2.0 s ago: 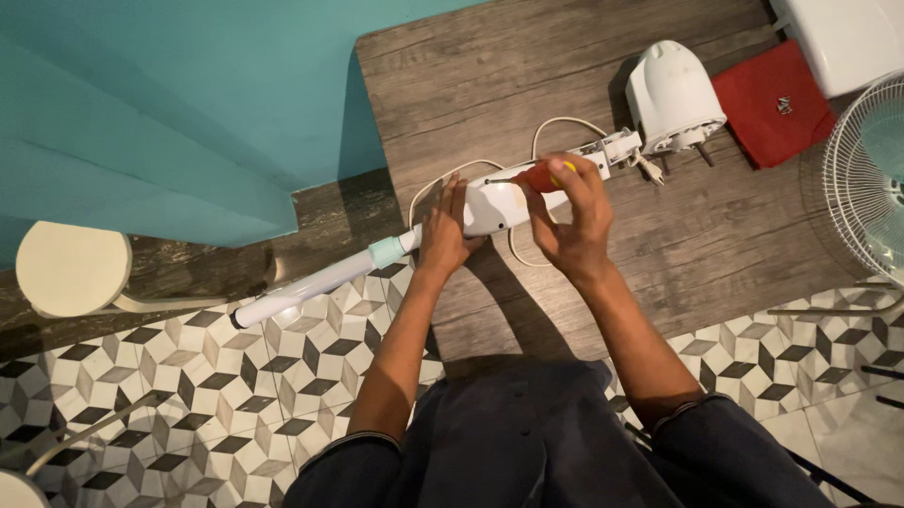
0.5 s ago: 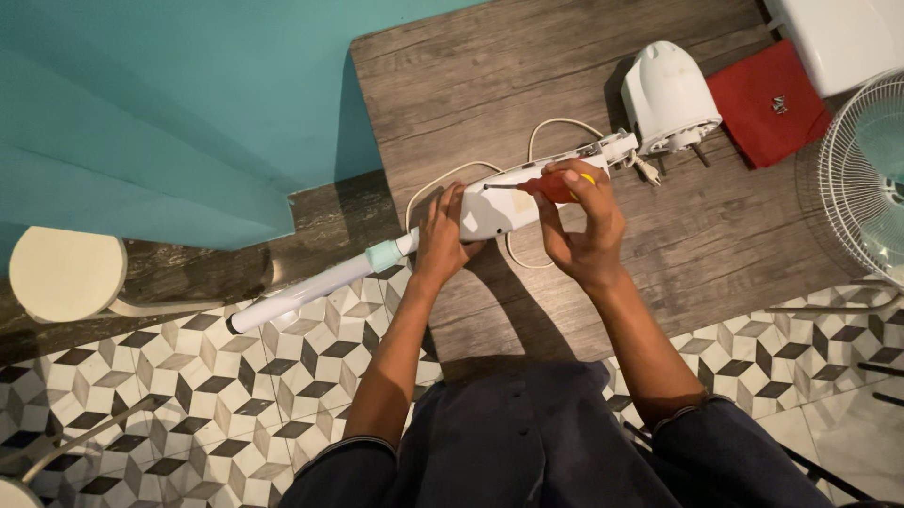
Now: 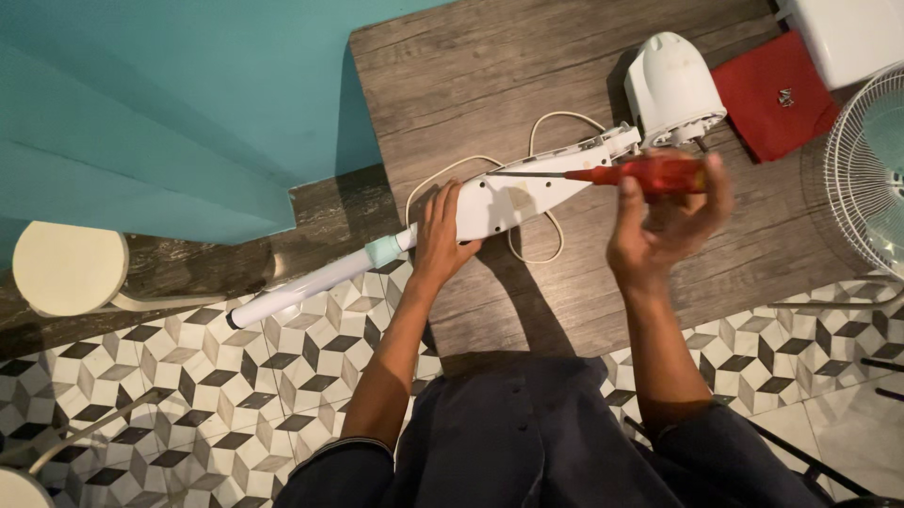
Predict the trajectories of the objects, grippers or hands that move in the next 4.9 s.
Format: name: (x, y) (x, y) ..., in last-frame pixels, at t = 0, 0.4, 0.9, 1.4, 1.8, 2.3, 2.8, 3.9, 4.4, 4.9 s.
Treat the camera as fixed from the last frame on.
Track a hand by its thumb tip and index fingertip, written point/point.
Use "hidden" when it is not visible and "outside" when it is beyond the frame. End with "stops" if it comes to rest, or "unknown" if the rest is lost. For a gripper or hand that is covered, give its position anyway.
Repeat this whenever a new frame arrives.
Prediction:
red-handled screwdriver: (607, 175) (647, 173) (688, 201) (741, 220) (747, 210) (717, 192) (724, 187) (730, 180) stops
white oval plastic cover panel: (511, 198) (521, 193) (626, 195) (727, 207) (742, 203) (719, 202) (703, 216) (655, 223) stops
white fan stand with wiring and power cord: (422, 234) (425, 230) (456, 209) (456, 209) (456, 209) (456, 209) (456, 209) (456, 209) (435, 206) (421, 173)
white fan motor housing: (674, 89) (674, 89) (674, 89) (674, 89) (674, 89) (674, 89) (674, 89) (674, 89) (674, 89) (650, 52)
left hand: (479, 242)/(457, 182) (484, 238)/(460, 180) (557, 234)/(543, 175) (645, 245)/(642, 184) (673, 245)/(671, 183) (675, 243)/(672, 188) (678, 254)/(678, 199) (613, 248)/(591, 205) (468, 224)/(432, 187) (457, 190)/(417, 151)
right hand: (632, 176)/(708, 161) (704, 180)/(782, 180) (772, 228)/(800, 241) (832, 261)/(836, 282) (838, 250)/(832, 268) (807, 221)/(799, 234) (800, 226)/(822, 226) (654, 168)/(656, 157) (620, 123)/(593, 125) (610, 97)/(584, 100)

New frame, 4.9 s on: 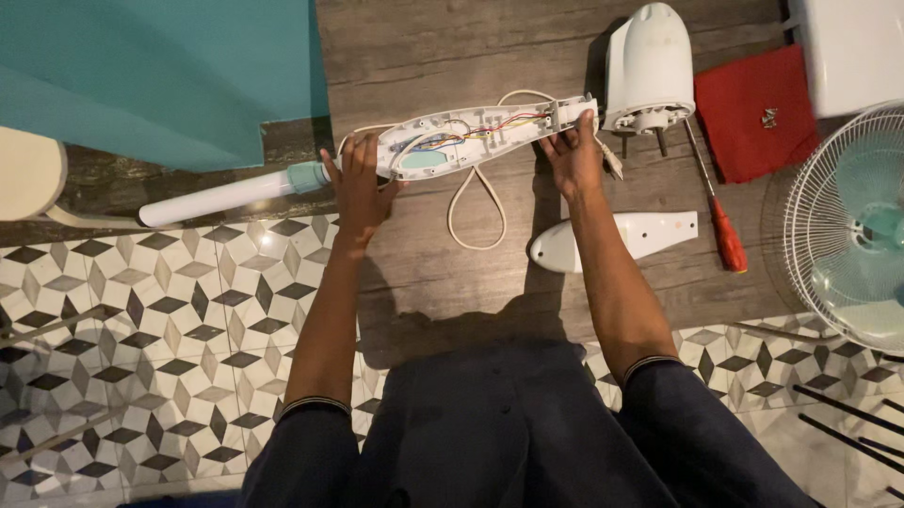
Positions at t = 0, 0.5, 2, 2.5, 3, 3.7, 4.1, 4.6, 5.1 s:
white oval plastic cover panel: (617, 238) (617, 238) (617, 238) (608, 273) (604, 269) (600, 239) (606, 232) (589, 240) (589, 239)
white fan stand with wiring and power cord: (380, 158) (383, 109) (435, 110) stops
white fan motor housing: (650, 69) (654, 25) (693, 94) stops
left hand: (414, 184)/(374, 136) (414, 135)/(376, 86) (560, 240)/(549, 194) (586, 333)/(587, 268) (563, 298)/(565, 245) (552, 293)/(548, 241) stops
right hand: (593, 113)/(570, 109) (598, 67)/(575, 67) (627, 206)/(623, 193) (674, 296)/(675, 260) (655, 338)/(682, 296) (637, 317)/(669, 291) (650, 310)/(672, 295) (634, 313)/(651, 283) (604, 318)/(648, 277)

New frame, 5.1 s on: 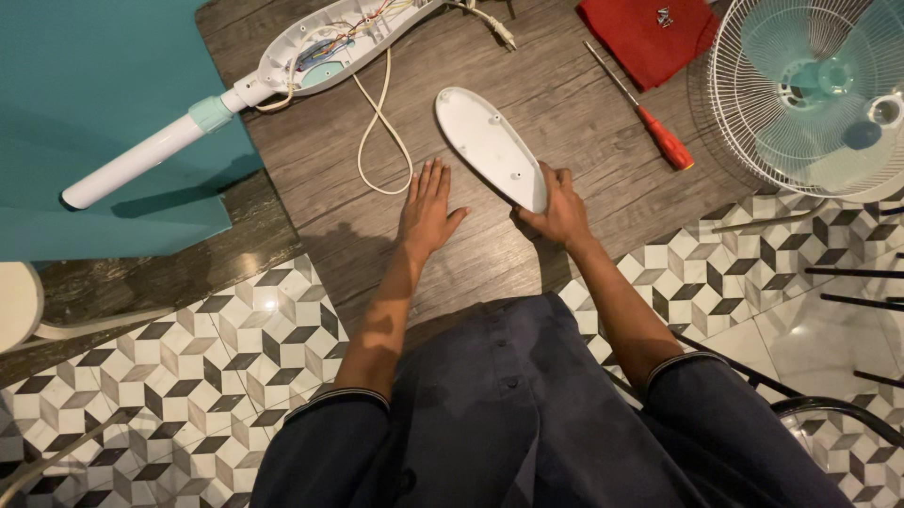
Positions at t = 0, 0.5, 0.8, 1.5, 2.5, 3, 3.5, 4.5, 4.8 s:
white oval plastic cover panel: (499, 155) (504, 149) (513, 139) (528, 153) (528, 151) (524, 161) (527, 160) (522, 167) (529, 174)
left hand: (468, 209)/(445, 166) (469, 206)/(444, 162) (468, 207)/(442, 163) (469, 207)/(442, 162) (469, 206)/(442, 160) (468, 205)/(442, 161) (469, 206)/(442, 162) (467, 210)/(442, 164) (473, 191)/(452, 166)
right hand: (520, 213)/(542, 158) (511, 212)/(545, 169) (515, 206)/(551, 164) (526, 213)/(568, 168) (526, 215)/(565, 174) (522, 220)/(564, 179) (520, 226)/(562, 186) (506, 228)/(554, 192) (505, 231)/(558, 203)

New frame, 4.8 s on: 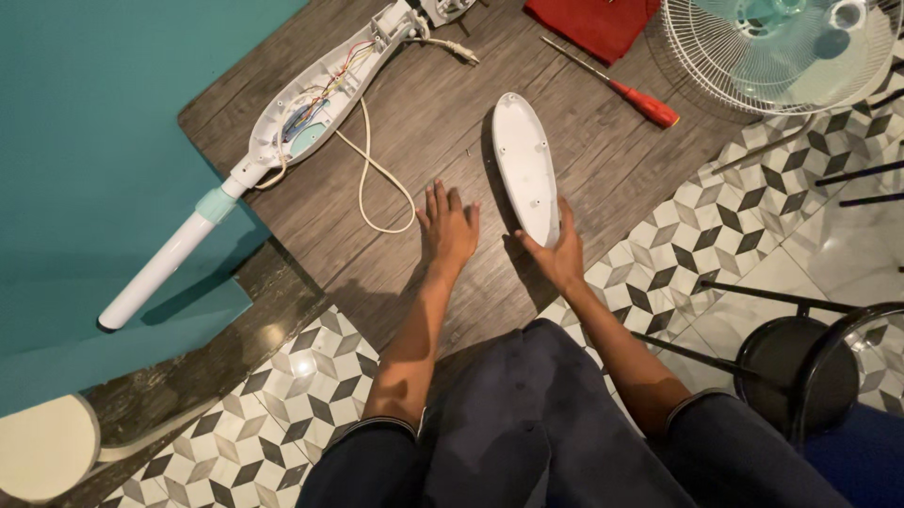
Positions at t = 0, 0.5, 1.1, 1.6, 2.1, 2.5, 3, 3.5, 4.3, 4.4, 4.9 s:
red-handled screwdriver: (612, 83) (612, 83) (596, 94) (628, 82) (637, 50) (620, 70) (605, 75) (606, 74) (603, 77) (601, 76) (596, 70)
white oval plastic cover panel: (527, 174) (498, 168) (497, 174) (495, 176) (492, 189) (493, 187) (492, 188) (491, 184) (491, 188) (491, 188) (484, 185)
left hand: (478, 204)/(451, 186) (483, 183)/(469, 161) (522, 198)/(461, 157) (512, 212)/(467, 165) (510, 220)/(462, 177) (515, 212)/(468, 169) (513, 213)/(466, 170) (512, 208)/(466, 167) (510, 211)/(465, 171) (511, 212)/(466, 170) (503, 208)/(463, 162)
right hand: (519, 234)/(563, 194) (535, 210)/(549, 186) (622, 131)/(624, 108) (646, 99)/(674, 88) (637, 49)/(668, 19) (610, 75)/(617, 65) (592, 81)/(599, 69) (593, 81)/(601, 70) (588, 81)/(599, 69) (587, 82)/(597, 69) (584, 80)/(592, 64)

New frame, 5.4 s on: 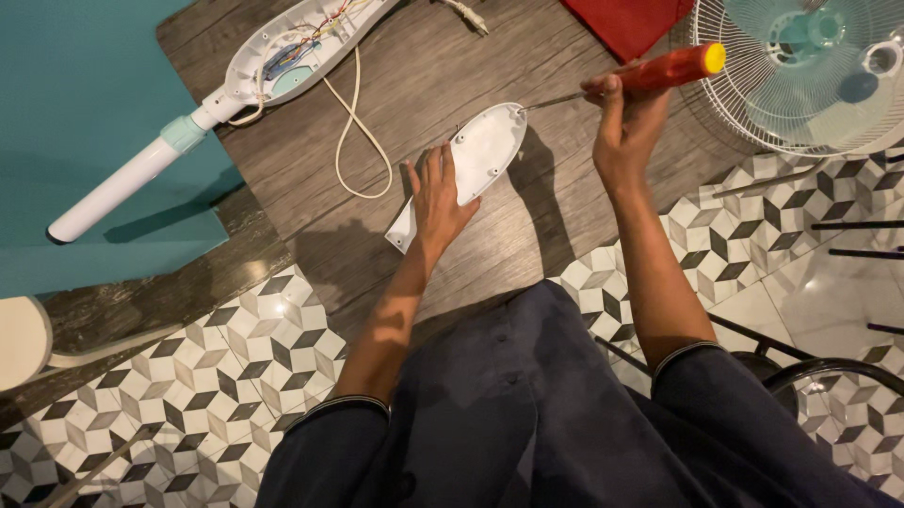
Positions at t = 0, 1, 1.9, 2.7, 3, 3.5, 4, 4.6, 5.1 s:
red-handled screwdriver: (619, 83) (600, 120) (594, 106) (602, 86) (609, 90) (617, 90) stops
white oval plastic cover panel: (465, 169) (420, 151) (509, 152) (536, 142) (547, 140) (551, 165) (565, 208) (637, 208) (722, 130)
left hand: (479, 201)/(444, 143) (448, 182)/(390, 145) (529, 185)/(487, 128) (562, 170)/(516, 115) (574, 167)/(525, 120) (553, 175)/(545, 170) (551, 213)/(544, 193) (612, 268)/(615, 212) (707, 186)/(709, 131)
right hand: (613, 81)/(626, 69) (600, 107)/(601, 93) (594, 104)/(600, 86) (605, 73)/(617, 53) (617, 100)/(615, 90) (553, 215)/(544, 204) (576, 261)/(580, 245) (646, 260)/(650, 245) (747, 177)/(752, 166)

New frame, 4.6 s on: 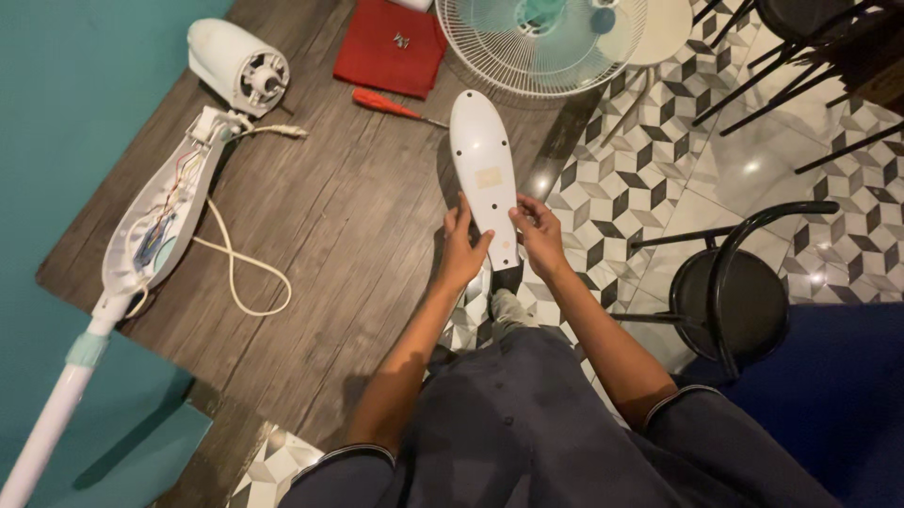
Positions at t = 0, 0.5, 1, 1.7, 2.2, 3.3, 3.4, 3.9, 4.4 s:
white oval plastic cover panel: (486, 178) (503, 85) (491, 24) (484, 22) (481, 11) outside stops
left hand: (492, 234)/(460, 192) (516, 128)/(485, 91) (508, 57)/(478, 28) (506, 48)/(472, 27) (504, 54)/(471, 35) (407, 199)/(374, 178) (393, 211)/(359, 192) (340, 244)/(304, 228) (334, 238)/(297, 224)
right hand: (515, 211)/(514, 198) (536, 103)/(537, 93) (525, 29)/(526, 22) (524, 31)/(522, 20) (527, 19)/(525, 5) (420, 161)/(413, 145) (405, 172)/(398, 158) (340, 208)/(337, 197) (332, 208)/(330, 203)

